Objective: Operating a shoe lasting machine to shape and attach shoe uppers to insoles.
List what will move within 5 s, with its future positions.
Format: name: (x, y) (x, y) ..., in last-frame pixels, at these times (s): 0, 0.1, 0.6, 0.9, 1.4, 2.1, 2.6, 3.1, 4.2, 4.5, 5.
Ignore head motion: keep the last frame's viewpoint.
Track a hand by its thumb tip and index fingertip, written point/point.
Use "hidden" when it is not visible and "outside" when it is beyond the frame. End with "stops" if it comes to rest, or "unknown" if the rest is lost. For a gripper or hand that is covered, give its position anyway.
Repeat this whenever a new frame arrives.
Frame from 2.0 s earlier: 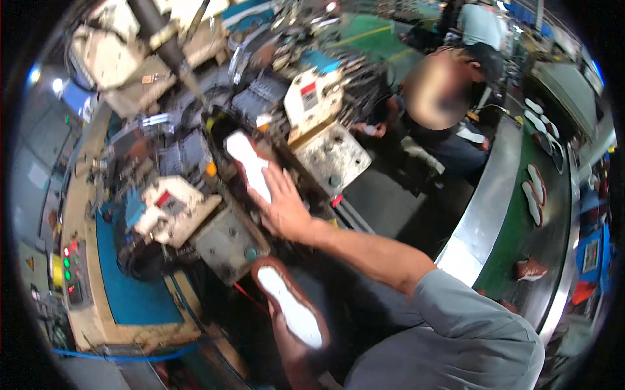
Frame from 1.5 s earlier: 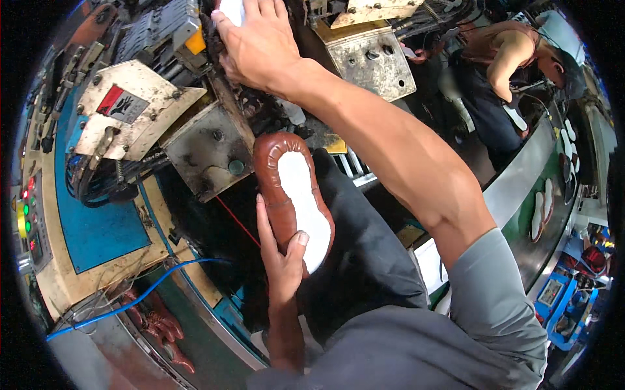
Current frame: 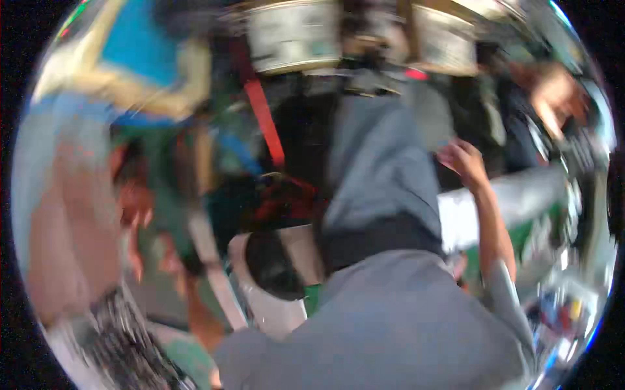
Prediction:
brown leather shoe with white insole: (172, 258) (171, 260) (166, 265) (164, 268) (160, 273) stops
brown leather shoe with white insole: hidden hidden outside outside outside outside outside outside (322, 103) (335, 116) (361, 97)
brown leather shoe with white insole: (458, 264) (458, 264) (458, 264) (438, 277) (443, 175) (400, 152) (403, 146) (422, 145) outside outside outside
left hand: (168, 275)/(153, 266) (158, 225)/(148, 214) (301, 109)/(302, 106) (438, 152)/(441, 148) (474, 141)/(470, 120) (389, 121)/(376, 114) (382, 101)/(381, 98) (389, 81)/(388, 78) (301, 100)/(299, 89) (327, 120)/(313, 95) (370, 109)/(342, 63)
right hand: (454, 143)/(448, 143) (464, 146)/(459, 145) (454, 295)/(455, 294) (435, 279)/(444, 290) (450, 194)/(452, 182) (415, 207)/(423, 161) (423, 196)/(411, 171) (431, 199)/(425, 168) (390, 20)/outside (389, 17)/outside outside

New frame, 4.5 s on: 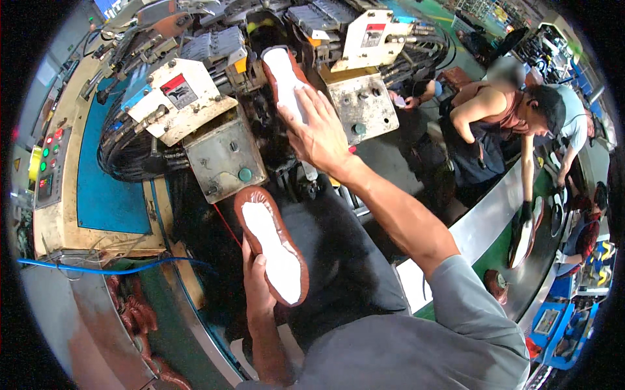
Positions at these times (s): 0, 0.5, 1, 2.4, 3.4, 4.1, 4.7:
brown leather shoe with white insole: (271, 246) (293, 209) (299, 203) (310, 260) (179, 373) stops
brown leather shoe with white insole: (287, 90) (274, 64) hidden hidden hidden (338, 66) (338, 66)
brown leather shoe with white insole: hidden hidden hidden hidden hidden (433, 353) (448, 320)
left hand: (262, 258)/(250, 230) (295, 236)/(263, 199) (296, 217)/(274, 188) (318, 283)/(288, 254) (203, 334)/(201, 331) (261, 236)/(265, 228) (420, 261)/(425, 247)
right hand: (293, 135)/(281, 106) (273, 76)/(269, 56) (262, 52)/(261, 43) (309, 246)/(308, 210) (399, 223)/(397, 216) (432, 376)/(447, 368) (438, 315)/(449, 312)

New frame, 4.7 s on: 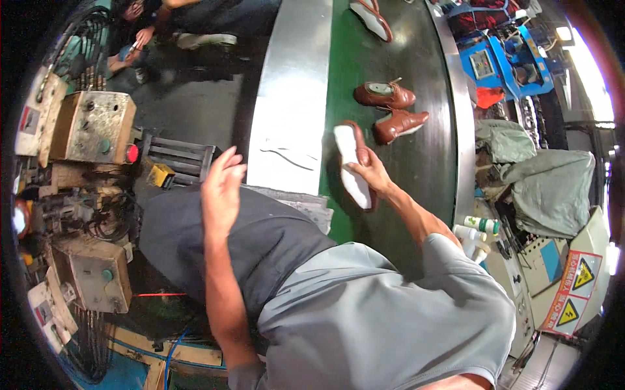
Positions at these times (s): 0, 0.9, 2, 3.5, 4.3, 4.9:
brown leather shoe with white insole: hidden hidden hidden (40, 262) (116, 338) (104, 287)
brown leather shoe with white insole: (355, 165) (195, 247) (188, 227) (42, 208) (42, 226) hidden
left hand: (235, 169)/(229, 150) (151, 247)/(142, 235) (164, 223)/(156, 221) (56, 253)/(54, 239) (152, 329)/(140, 300) (132, 290)/(133, 269)
right hand: (347, 166)/(360, 149) (159, 235)/(148, 218) (223, 247)/(184, 229) (84, 218)/(52, 233) (73, 234)/(51, 244) (39, 229)/(27, 229)

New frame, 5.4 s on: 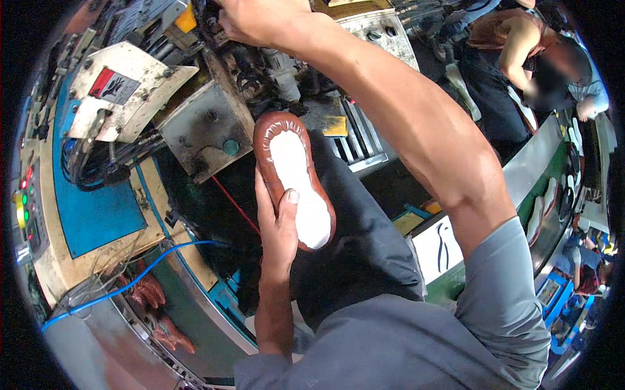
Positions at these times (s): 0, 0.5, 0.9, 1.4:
brown leather shoe with white insole: (295, 180) (305, 232) (290, 252) (220, 312)
left hand: (291, 192)/(263, 161) (297, 235)/(280, 204) (290, 265)/(263, 231) (225, 311)/(203, 308)
right hand: (223, 5)/outside (294, 201)/(296, 162) (309, 253)/(299, 227) (324, 246)/(317, 233)

